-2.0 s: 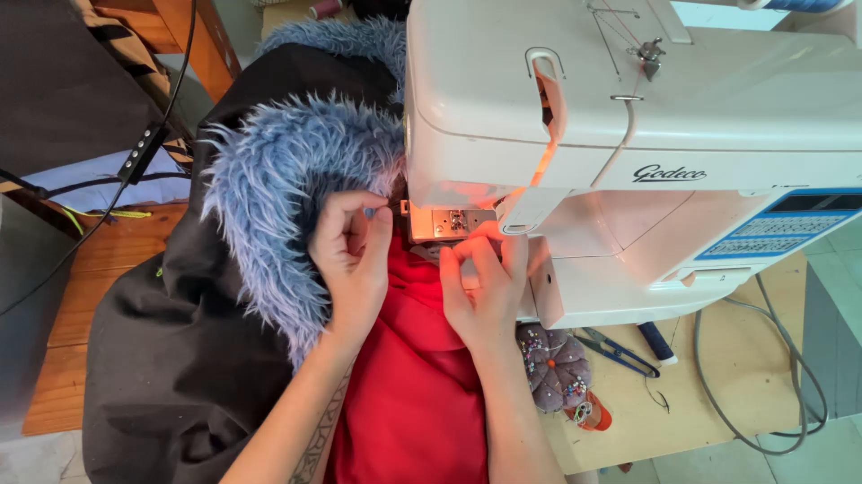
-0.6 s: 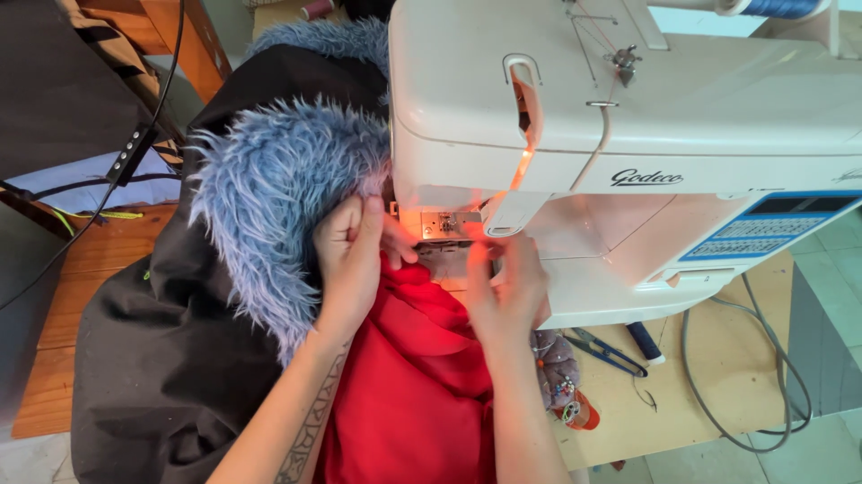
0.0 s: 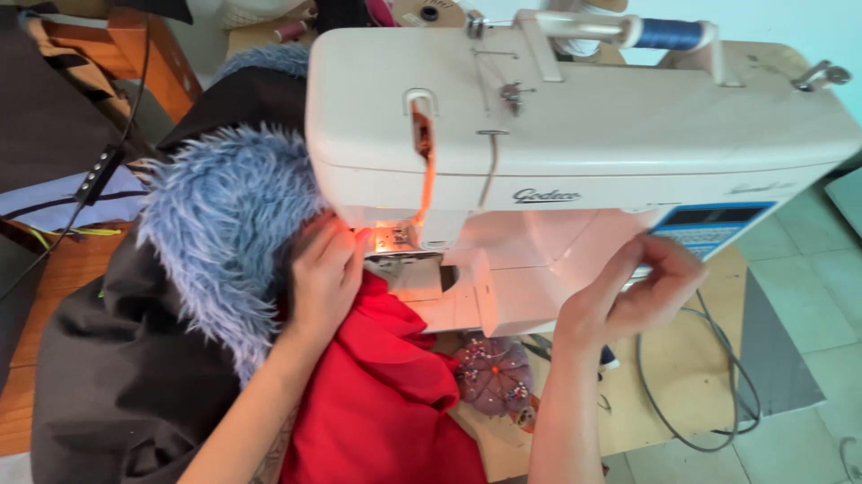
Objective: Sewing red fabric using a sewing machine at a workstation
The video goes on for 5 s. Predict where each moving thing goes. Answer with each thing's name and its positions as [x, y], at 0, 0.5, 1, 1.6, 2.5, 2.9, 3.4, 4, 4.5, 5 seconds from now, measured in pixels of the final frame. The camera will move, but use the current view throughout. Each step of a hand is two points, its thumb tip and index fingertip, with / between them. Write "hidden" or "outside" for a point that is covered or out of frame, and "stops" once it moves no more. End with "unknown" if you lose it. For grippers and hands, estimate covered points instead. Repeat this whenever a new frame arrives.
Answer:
left hand: [368, 231]/[351, 255] [339, 245]/[312, 277] [367, 236]/[346, 263] [372, 236]/[355, 256] [373, 232]/[343, 271] [375, 232]/[348, 269] [365, 230]/[339, 275] [335, 251]/[334, 289] [350, 238]/[355, 244] [366, 256]/[376, 243]
right hand: [645, 245]/[644, 248] [770, 206]/[775, 152] outside/[840, 165] [834, 154]/[801, 138] [820, 136]/[800, 125] [841, 147]/[832, 136] [823, 161]/[824, 118] [653, 228]/[648, 228] [400, 258]/[408, 241] [384, 269]/[377, 248]

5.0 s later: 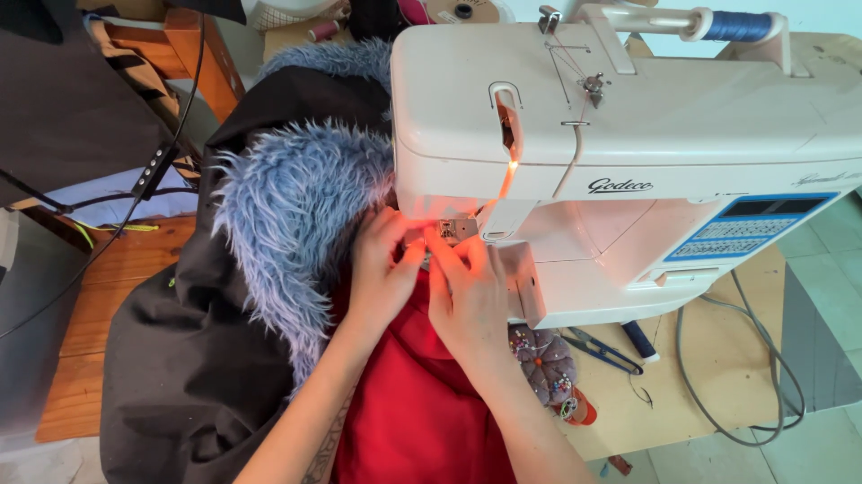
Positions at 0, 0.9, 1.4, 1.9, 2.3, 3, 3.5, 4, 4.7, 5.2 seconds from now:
white hinged bobbin cover: hidden [444, 281] [444, 268] [449, 257] stops
left hand: [420, 243]/[430, 230] [377, 204]/[381, 243] [429, 233]/[402, 244] [405, 243]/[382, 262] [392, 236]/[371, 252] [397, 242]/[384, 224] [370, 259]/[373, 253] [416, 242]/[421, 251] [430, 256]/[416, 228] [437, 241]/[424, 208]
right hand: [440, 255]/[431, 235] [445, 301]/[453, 284] [454, 276]/[454, 271] [440, 265]/[470, 261] [395, 297]/[412, 267] [364, 285]/[373, 298] [389, 288]/[403, 288] [461, 252]/[465, 253] [684, 231]/[696, 224] [815, 245]/[832, 224]

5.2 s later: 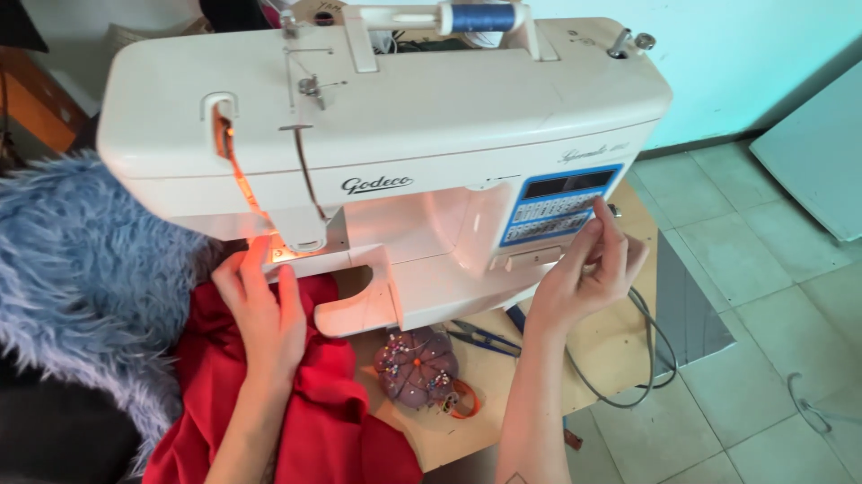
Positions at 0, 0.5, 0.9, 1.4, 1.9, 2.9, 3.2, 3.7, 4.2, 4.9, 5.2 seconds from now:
red fabric: [307, 401] [307, 401] [307, 401] [307, 401] [307, 401] [307, 401] [307, 401] [307, 401] [307, 401] [303, 427] [301, 438]
left hand: [285, 268]/[261, 238] [287, 270]/[264, 254] [285, 271]/[262, 259] [286, 271]/[262, 261] [280, 275]/[259, 263] [275, 270]/[255, 260] [275, 268]/[253, 260] [275, 269]/[253, 261] [211, 271]/[240, 255] [188, 291]/[218, 268] [176, 281]/[226, 268]
right hand: [599, 222]/[603, 201] [594, 196]/[582, 202] [582, 196]/[574, 198] [594, 185]/[591, 202] [603, 174]/[574, 164] [593, 185]/[601, 187] [588, 191]/[583, 183] [594, 188]/[582, 179] [476, 246]/[487, 252] [288, 302]/[299, 307] [220, 410]/[251, 379]

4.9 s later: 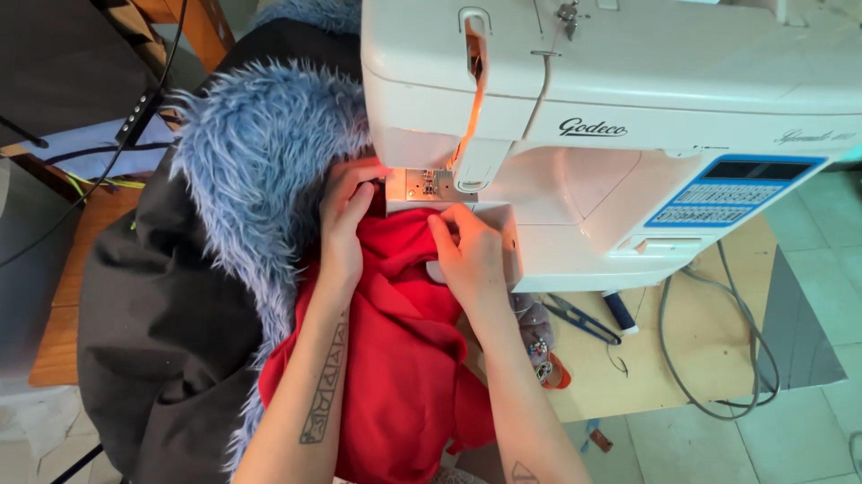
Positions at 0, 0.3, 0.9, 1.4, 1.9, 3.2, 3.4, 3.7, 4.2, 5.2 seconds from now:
red fabric: [397, 347] [401, 354] [413, 336] [414, 324] [412, 327] [402, 321] [405, 318] [404, 307] [407, 303] [413, 309]
left hand: [370, 183]/[389, 171] [363, 171]/[396, 173] [420, 236]/[394, 244] [430, 217]/[448, 201] [399, 187]/[412, 194] [413, 187]/[422, 183] [422, 187]/[421, 178] [422, 185]/[418, 171] [419, 184]/[418, 167] [431, 188]/[433, 172]
right hand: [432, 221]/[438, 230] [372, 300]/[403, 279] [506, 195]/[495, 212] [470, 193]/[453, 206] [461, 236]/[459, 253] [434, 226]/[436, 194] [473, 194]/[477, 179] [501, 174]/[500, 167] [527, 168]/[525, 174] outside/[833, 140]

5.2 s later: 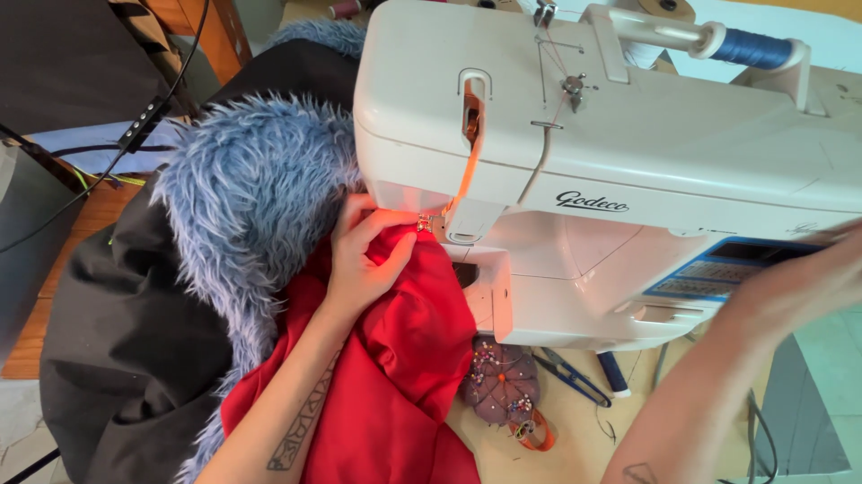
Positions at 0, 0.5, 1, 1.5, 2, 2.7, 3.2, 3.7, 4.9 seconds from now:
left hand: [413, 232]/[415, 216] [414, 232]/[416, 217] [407, 232]/[404, 219] [426, 242]/[409, 225] [420, 243]/[408, 218] [418, 243]/[406, 217] [417, 243]/[408, 215] [415, 240]/[405, 215] [412, 240]/[390, 228]

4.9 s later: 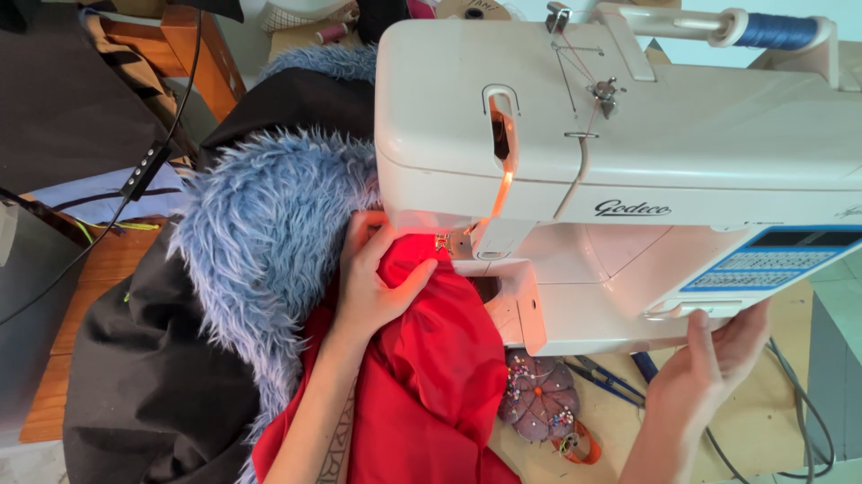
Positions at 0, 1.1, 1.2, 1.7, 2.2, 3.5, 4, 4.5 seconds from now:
red fabric: [415, 366] [415, 362] [414, 362] [410, 368] [405, 372] [393, 376] [392, 374] [387, 387]
left hand: [431, 257]/[407, 247] [432, 257]/[412, 240] [431, 258]/[419, 231] [419, 254]/[423, 238] [413, 249]/[420, 241] [393, 229]/[395, 229] [388, 219]/[403, 204] [402, 227]/[413, 218]
right hand: [697, 312]/[759, 275] [579, 305]/[580, 303] [489, 293]/[493, 289] [443, 276]/[461, 271] [445, 277]/[430, 290] [437, 297]/[424, 309] [438, 296]/[424, 301] [436, 297]/[425, 299]

